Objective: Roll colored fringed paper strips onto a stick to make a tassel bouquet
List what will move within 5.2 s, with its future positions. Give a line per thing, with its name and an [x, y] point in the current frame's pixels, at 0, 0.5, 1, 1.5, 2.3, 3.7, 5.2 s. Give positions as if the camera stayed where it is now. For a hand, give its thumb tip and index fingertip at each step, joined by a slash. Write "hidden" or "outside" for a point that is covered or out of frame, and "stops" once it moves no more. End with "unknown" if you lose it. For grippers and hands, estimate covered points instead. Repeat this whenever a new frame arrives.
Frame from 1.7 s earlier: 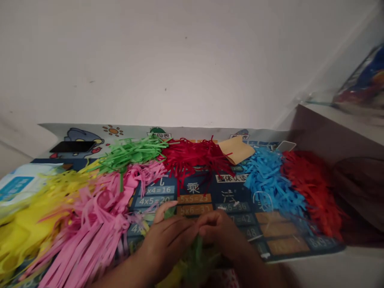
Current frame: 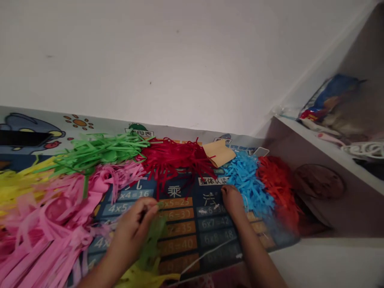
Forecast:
multicolored paper tassel bunch: [149, 252] [146, 283] outside outside outside [167, 264] [161, 283]
white string: [204, 256] [189, 268] [185, 268] [185, 270] [186, 268] [206, 227] [169, 236]
left hand: [155, 205]/[153, 211] [172, 222]/[175, 223] [173, 228]/[175, 227] [175, 236]/[178, 231] [172, 235]/[177, 238] [178, 227]/[172, 223] [174, 241]/[168, 237]
right hand: [225, 188]/[222, 189] [180, 223]/[179, 217] [177, 228]/[177, 224] [176, 232]/[176, 234] [182, 234]/[179, 237] [214, 218]/[211, 224] [175, 242]/[173, 230]

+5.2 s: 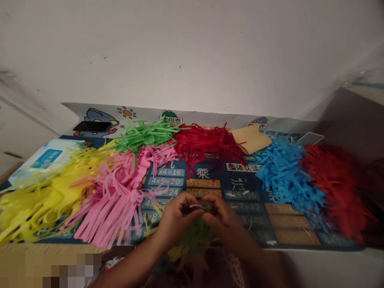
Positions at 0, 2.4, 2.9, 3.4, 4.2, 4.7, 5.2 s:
multicolored paper tassel bunch: [193, 240] outside [181, 280] [181, 280] outside outside outside
white string: [198, 207] outside hidden hidden outside outside outside
left hand: [203, 212]/[197, 208] outside [150, 273]/[155, 260] outside outside outside outside
right hand: [204, 213]/[201, 204] outside [256, 280]/[255, 281] [243, 283]/[246, 278] unknown

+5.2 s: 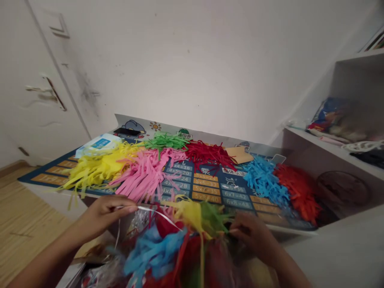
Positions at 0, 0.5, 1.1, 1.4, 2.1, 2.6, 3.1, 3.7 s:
multicolored paper tassel bunch: [186, 240] [190, 242] [193, 241] [187, 248] [199, 220] [190, 209] [186, 213] [184, 248]
white string: [155, 212] [147, 205] hidden hidden [202, 185] hidden hidden hidden
left hand: [129, 206]/[122, 215] [130, 196]/[124, 203] [171, 231]/[162, 244] [176, 223]/[166, 236] [194, 180]/[184, 189] [195, 226]/[194, 234] [192, 243]/[196, 225] [204, 239]/[208, 222]
right hand: [233, 228]/[235, 234] [224, 223]/[225, 230] [225, 239]/[226, 247] [226, 233]/[226, 239] [225, 193]/[237, 202] [200, 212]/[196, 222] [196, 221]/[196, 231] [205, 225]/[206, 247]

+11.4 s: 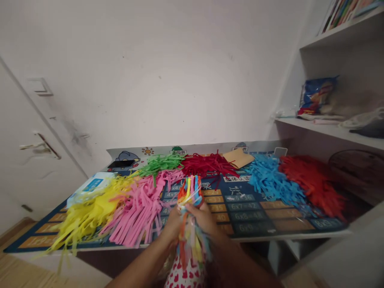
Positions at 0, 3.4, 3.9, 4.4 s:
multicolored paper tassel bunch: [191, 214] [206, 197] stops
white string: [189, 198] [214, 221] hidden hidden
flat white cardboard box: hidden hidden [258, 261] [201, 252]

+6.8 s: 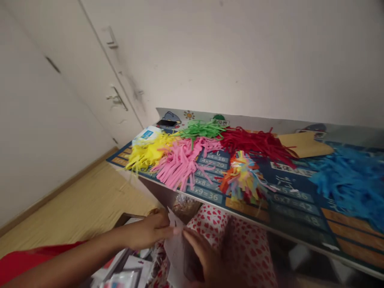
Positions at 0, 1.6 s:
flat white cardboard box: [179, 252] [205, 233]
right hand: outside/[186, 231] [238, 246]/[242, 222]

